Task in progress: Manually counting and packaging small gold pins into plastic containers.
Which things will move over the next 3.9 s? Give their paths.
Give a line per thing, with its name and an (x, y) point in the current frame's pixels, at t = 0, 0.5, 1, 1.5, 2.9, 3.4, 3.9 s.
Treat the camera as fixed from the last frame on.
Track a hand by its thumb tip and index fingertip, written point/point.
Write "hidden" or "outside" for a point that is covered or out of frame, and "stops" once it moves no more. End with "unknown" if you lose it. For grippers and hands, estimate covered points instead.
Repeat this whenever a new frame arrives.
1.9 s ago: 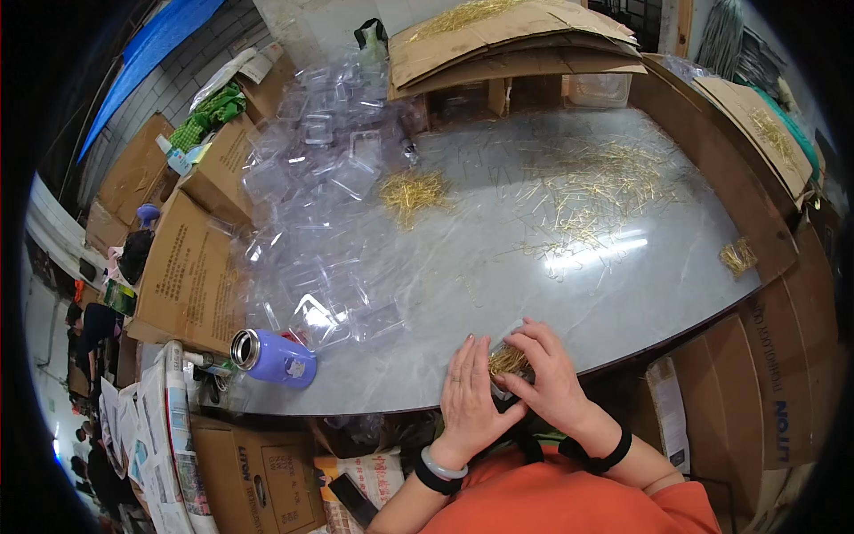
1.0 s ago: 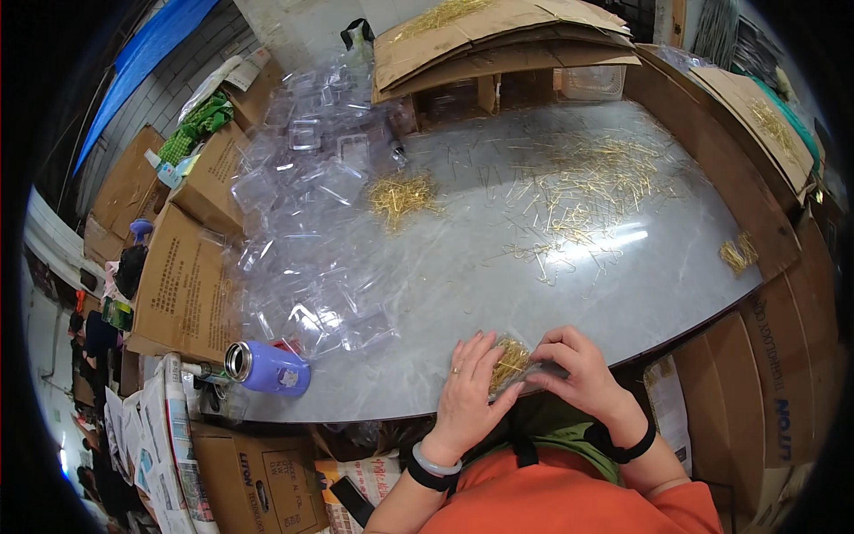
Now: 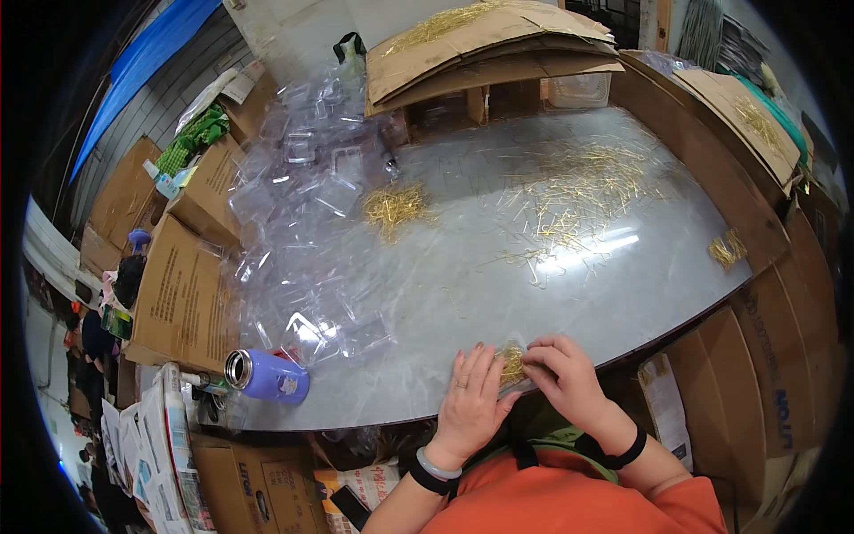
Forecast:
clear plastic box filled with gold pins: (511, 364) (506, 367) (497, 370) (491, 363) (526, 344) (529, 337) (661, 288)
left hand: (515, 393)/(499, 357) (515, 390)/(490, 347) (509, 392)/(472, 344) (502, 402)/(458, 337) (518, 362)/(503, 320) (517, 360)/(500, 318) (524, 376)/(484, 324)
right hand: (531, 373)/(529, 355) (516, 382)/(519, 342) (500, 396)/(508, 347) (493, 379)/(495, 343) (535, 352)/(536, 302) (548, 317)/(547, 293) (682, 296)/(687, 281)

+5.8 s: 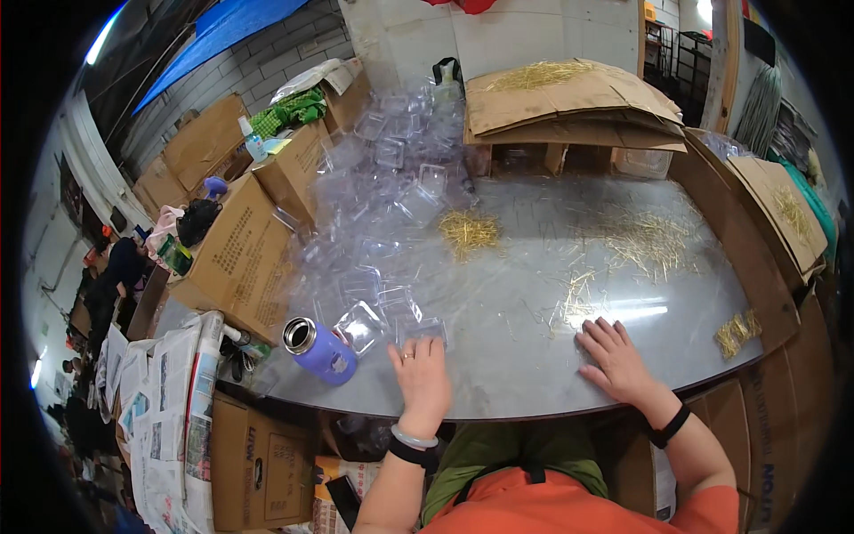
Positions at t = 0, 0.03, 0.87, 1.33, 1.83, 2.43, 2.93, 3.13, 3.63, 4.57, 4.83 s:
clear plastic container half: (424, 335) (426, 335) (495, 378) (499, 381) (499, 384) (548, 358) (553, 335) stops
clear plastic container half: hidden hidden (479, 369) (489, 372) (491, 374) (469, 361) (452, 341) (465, 342) (480, 393) (490, 400) (501, 402)
left hand: (444, 361)/(441, 337) (443, 362)/(442, 341) (499, 374)/(467, 339) (507, 375)/(472, 337) (506, 381)/(480, 338) (487, 370)/(447, 333) (448, 360)/(420, 340) (450, 364)/(436, 348) (472, 378)/(475, 367) (492, 390)/(486, 388) (495, 395)/(489, 392)
right hand: (581, 374)/(581, 338) (582, 368)/(582, 333) (511, 386)/(506, 384) (517, 372)/(517, 377) (514, 378)/(517, 378) (544, 354)/(544, 348) (514, 370)/(516, 348) (473, 375)/(468, 359) (485, 395)/(476, 387) (493, 401)/(495, 392) (506, 408)/(509, 399)

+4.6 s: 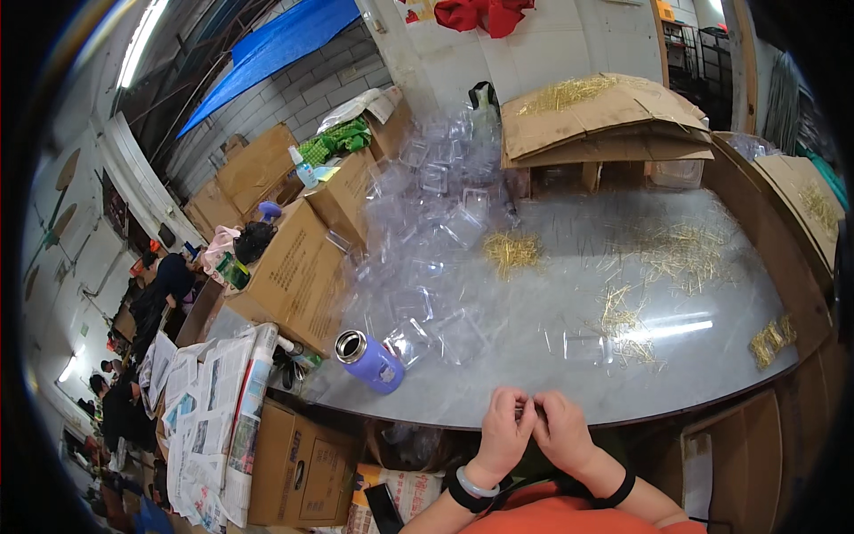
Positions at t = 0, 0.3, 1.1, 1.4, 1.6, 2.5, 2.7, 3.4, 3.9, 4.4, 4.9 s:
clear plastic container half: (584, 347) (584, 347) (584, 347) (584, 347) (584, 347) (554, 337) (524, 375) (517, 359) hidden hidden hidden
clear plastic container half: (530, 411) (539, 413) (425, 276) stops
small bunch of loose gold pins: hidden hidden hidden hidden hidden hidden hidden (614, 304) (605, 330) (580, 365) (586, 391)
left hand: (530, 400)/(525, 397) (532, 404)/(527, 401) (491, 386)/(487, 373) (453, 389)/(438, 375) (465, 387)/(442, 370) (530, 410)/(519, 384) (528, 396)/(523, 379) (518, 388)/(517, 374) (546, 421)/(540, 388) (574, 412)/(553, 358) (579, 407)/(574, 365)
right hand: (530, 410)/(533, 402) (542, 417)/(545, 408) (535, 423)/(541, 401) (519, 427)/(530, 394) (589, 376)/(592, 355) (575, 354)/(569, 342) (545, 386)/(543, 375) (600, 394)/(602, 349) (595, 374)/(596, 349) (597, 399)/(599, 367) (609, 389)/(592, 370)

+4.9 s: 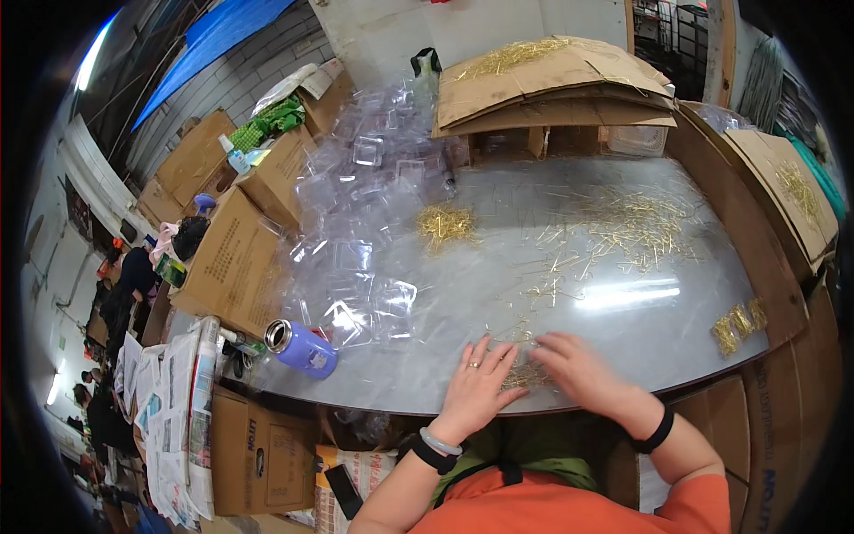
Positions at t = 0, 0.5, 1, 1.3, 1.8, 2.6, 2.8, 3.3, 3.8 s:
small bunch of loose gold pins: (526, 374) (536, 367) (533, 371) (526, 369) (533, 369) (541, 367) (540, 361) (540, 361) (548, 357)
left hand: (520, 390)/(512, 347) (528, 386)/(512, 343) (529, 386)/(511, 340) (527, 384)/(512, 343) (526, 386)/(512, 343) (536, 385)/(517, 339) (537, 382)/(518, 336) (532, 378)/(520, 340) (431, 463)/(427, 458)
right hand: (550, 373)/(530, 353) (543, 339)/(529, 327) (557, 369)/(548, 347) (545, 336)/(534, 325) (561, 335)/(559, 309) (557, 330)/(546, 315) (566, 318)/(559, 298) (543, 383)/(539, 349) (584, 338)/(583, 318)

